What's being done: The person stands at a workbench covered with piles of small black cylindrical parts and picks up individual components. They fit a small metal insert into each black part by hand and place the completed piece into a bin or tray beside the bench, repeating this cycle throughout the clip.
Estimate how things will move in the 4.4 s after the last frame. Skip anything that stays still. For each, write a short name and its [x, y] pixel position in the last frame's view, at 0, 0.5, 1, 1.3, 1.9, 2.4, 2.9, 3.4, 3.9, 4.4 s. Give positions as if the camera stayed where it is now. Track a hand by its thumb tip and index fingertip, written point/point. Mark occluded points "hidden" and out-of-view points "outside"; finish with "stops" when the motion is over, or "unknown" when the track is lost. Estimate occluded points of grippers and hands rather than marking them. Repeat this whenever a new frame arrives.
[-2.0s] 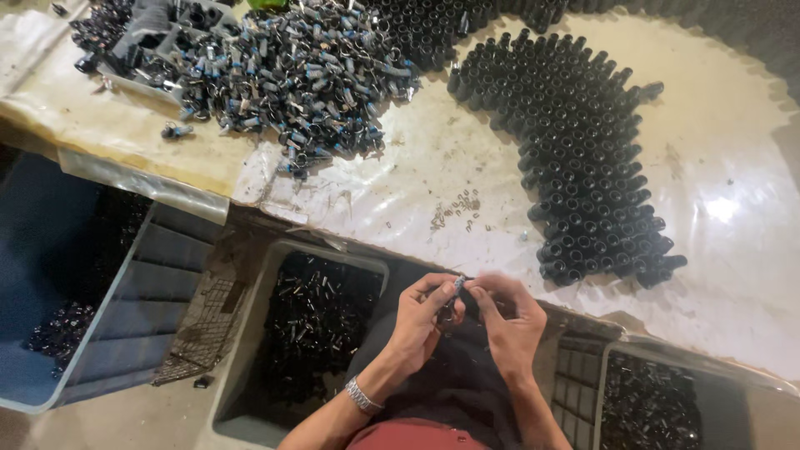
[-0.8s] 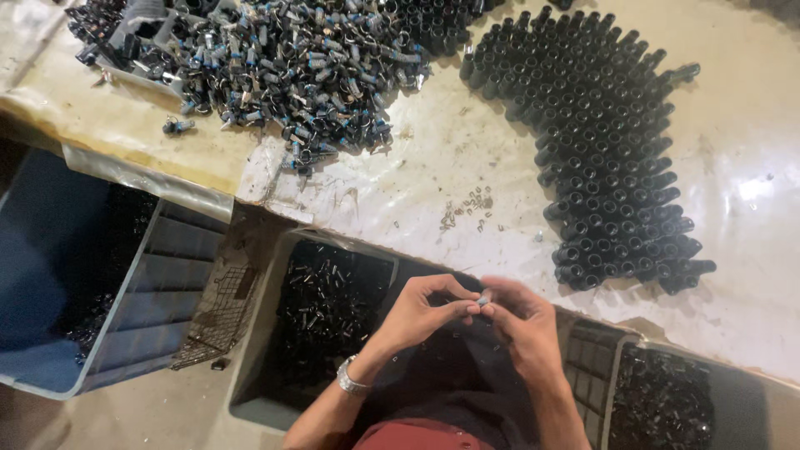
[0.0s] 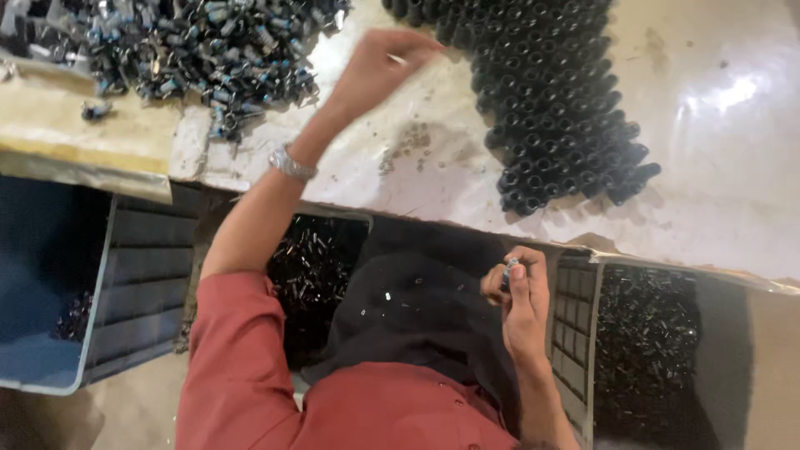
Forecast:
grey-blue insert with metal contacts: [510, 271] [501, 255] [478, 228] [463, 234] [436, 247] [420, 210] hidden hidden hidden hidden
black cylindrical shell: hidden [398, 4] [450, 218] [442, 225] [426, 238] [413, 215] [283, 279] hidden hidden hidden
grey-blue insert with metal contacts: hidden hidden hidden hidden hidden hidden hidden [312, 70] [336, 124] [433, 217]
left hand: [427, 61]/[436, 48] [414, 15]/outside [451, 231]/[464, 201] [433, 247]/[455, 226] [417, 239]/[430, 191] [413, 195]/[431, 147] [294, 269]/[305, 250] [327, 86]/[320, 72] [353, 131]/[346, 111] [407, 240]/[411, 215]
right hand: [517, 265]/[507, 258] [497, 264]/[504, 235] [487, 239]/[488, 231] [452, 255]/[453, 243] [435, 251]/[445, 239] [430, 211]/[437, 195] [407, 205]/[408, 177] [446, 189]/[447, 182] [447, 211]/[450, 203] [453, 224]/[457, 214]

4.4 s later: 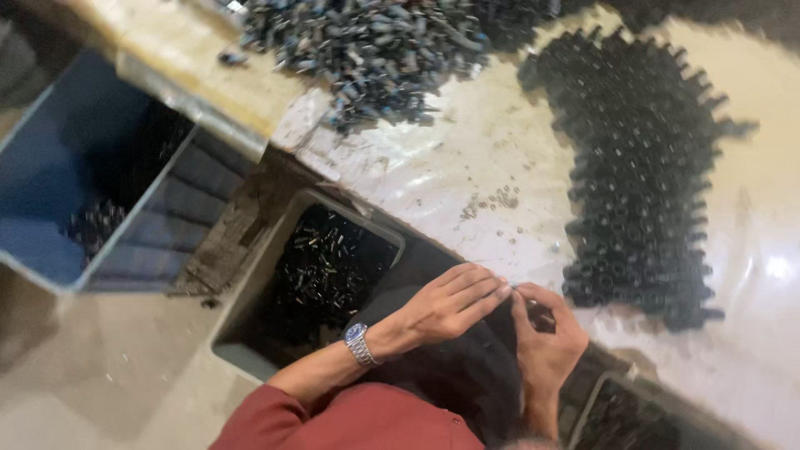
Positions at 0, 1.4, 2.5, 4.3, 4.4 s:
left hand: [486, 302]/[504, 281] [497, 301]/[531, 281] [421, 128]/[441, 100] unknown
right hand: [518, 298]/[526, 292] [510, 311]/[514, 305] [487, 252]/[503, 218] [483, 244]/[494, 235] unknown

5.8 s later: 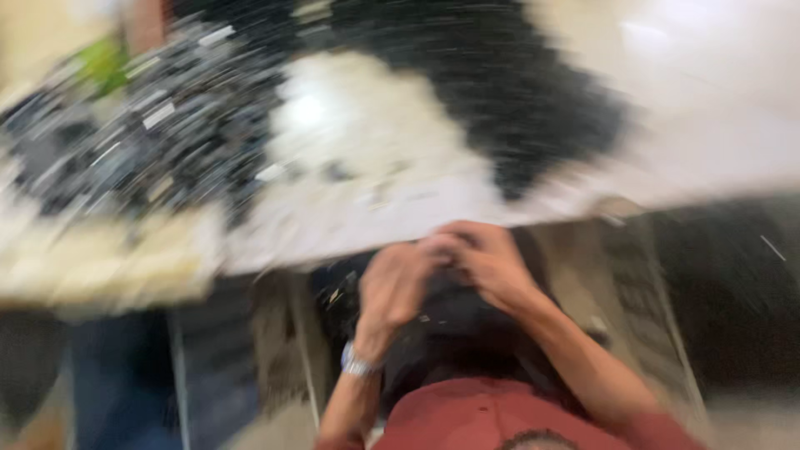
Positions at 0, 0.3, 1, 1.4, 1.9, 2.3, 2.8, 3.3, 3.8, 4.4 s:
grey-blue insert with metal contacts: [446, 254] [466, 247] [478, 226] [457, 260] hidden hidden hidden hidden hidden hidden
black cylindrical shell: hidden hidden [385, 168] [422, 262] [442, 276] [456, 286] hidden hidden hidden hidden
grey-blue insert with metal contacts: [335, 171] [335, 171] [335, 171] [335, 171] [335, 171] [335, 171] [335, 171] [346, 214] [421, 254] [451, 271]
left hand: [428, 268]/[431, 249] [345, 120]/[342, 116] [396, 161]/[379, 148] [430, 264]/[411, 233] [450, 286]/[463, 248] [449, 291]/[476, 274] [328, 298]/[344, 269] [355, 210]/[353, 195] [418, 251]/[428, 241] [426, 241]/[430, 242]
right hand: [442, 238]/[431, 239] [471, 227]/[462, 229] [479, 238]/[472, 204] [473, 261]/[470, 255] [487, 295]/[470, 275] [465, 282]/[467, 269] [430, 252]/[430, 198] [475, 239]/[465, 229] [438, 244]/[436, 236] [464, 260]/[458, 253]

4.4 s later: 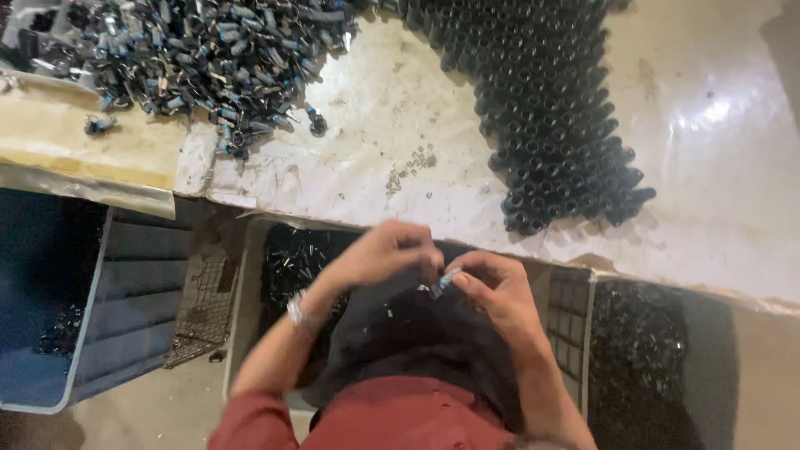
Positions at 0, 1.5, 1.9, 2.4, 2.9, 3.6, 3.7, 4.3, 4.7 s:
black cylindrical shell: hidden [435, 284] [299, 262] hidden hidden hidden hidden hidden hidden
grey-blue insert with metal contacts: [315, 121] [315, 121] [315, 121] [326, 128] [407, 259] [456, 276] [481, 281] [491, 264] [429, 279]
black cylindrical shell: hidden hidden hidden hidden hidden hidden hidden [402, 114] [418, 272]
left hand: [429, 244]/[431, 247] [425, 285]/[443, 257] [313, 255]/[321, 238] [335, 142]/[335, 132] [408, 252]/[419, 255] [406, 159]/[416, 150] [398, 56]/[395, 46] [404, 117]/[412, 110] [417, 283]/[435, 262]
right hand: [457, 275]/[452, 267] [434, 286]/[441, 282] [401, 226]/[417, 195] [465, 232]/[470, 225] [428, 246]/[428, 241] [468, 277]/[467, 267] [485, 281]/[483, 271] [495, 268]/[496, 258] [440, 289]/[440, 283]

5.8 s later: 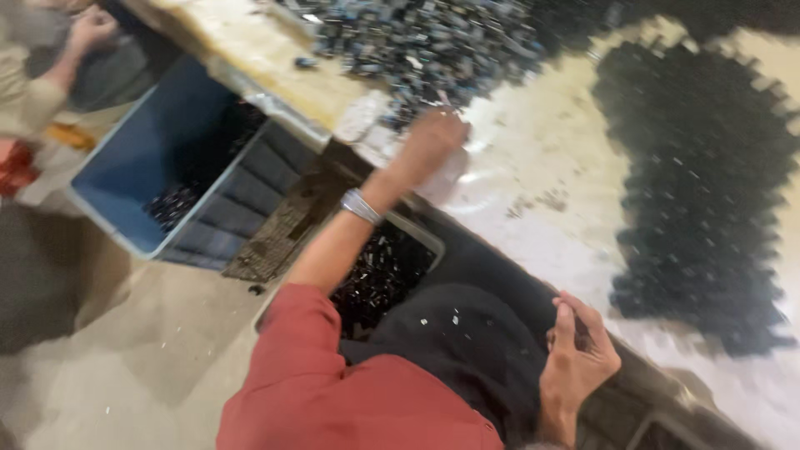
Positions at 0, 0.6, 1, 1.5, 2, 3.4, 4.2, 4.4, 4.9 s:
grey-blue insert with metal contacts: [446, 110] [522, 289] [522, 296] [548, 327] [605, 351] hidden hidden hidden hidden
black cylindrical shell: hidden hidden hidden hidden hidden hidden hidden [534, 140] [526, 161]
left hand: [451, 143]/[462, 132] [512, 285]/[522, 279] [513, 293]/[523, 286] [530, 271]/[549, 258] [613, 101]/[619, 85] [583, 75]/[600, 67] [567, 101]/[570, 100] [544, 148]/[540, 141] [510, 164]/[533, 154]
right hand: [563, 304]/[563, 295] [538, 284]/[543, 285] [535, 294]/[540, 294] [560, 331]/[560, 320] [605, 363]/[604, 346] [544, 249]/[546, 236] [546, 257]/[543, 244] [541, 259]/[541, 238] [556, 198]/[559, 173]

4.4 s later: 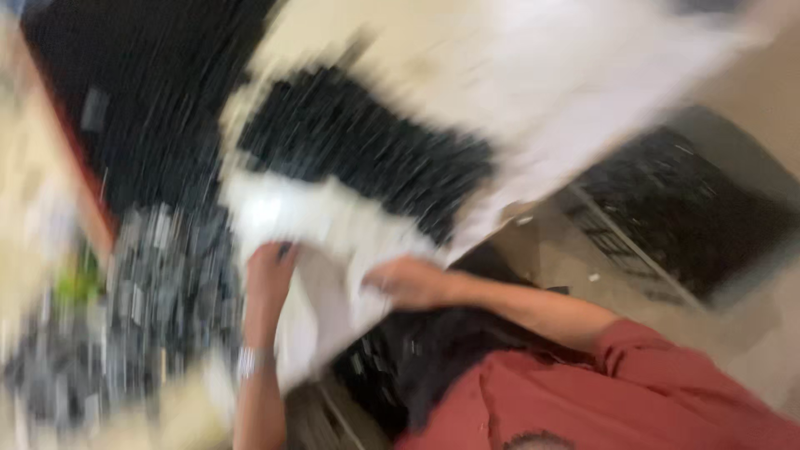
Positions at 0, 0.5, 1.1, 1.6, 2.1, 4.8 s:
black cylindrical shell: [284, 251] [297, 273] [314, 306] [312, 297] [305, 294] [299, 284]
left hand: [292, 247]/[287, 243] [294, 287]/[291, 268] [327, 304]/[303, 310] [321, 292]/[302, 301] [321, 290]/[299, 299] unknown
right hand: [378, 292]/[361, 286] [328, 273]/[308, 264] [307, 289]/[306, 281] [307, 308]/[307, 304] [304, 302]/[298, 296] [342, 259]/[336, 261]

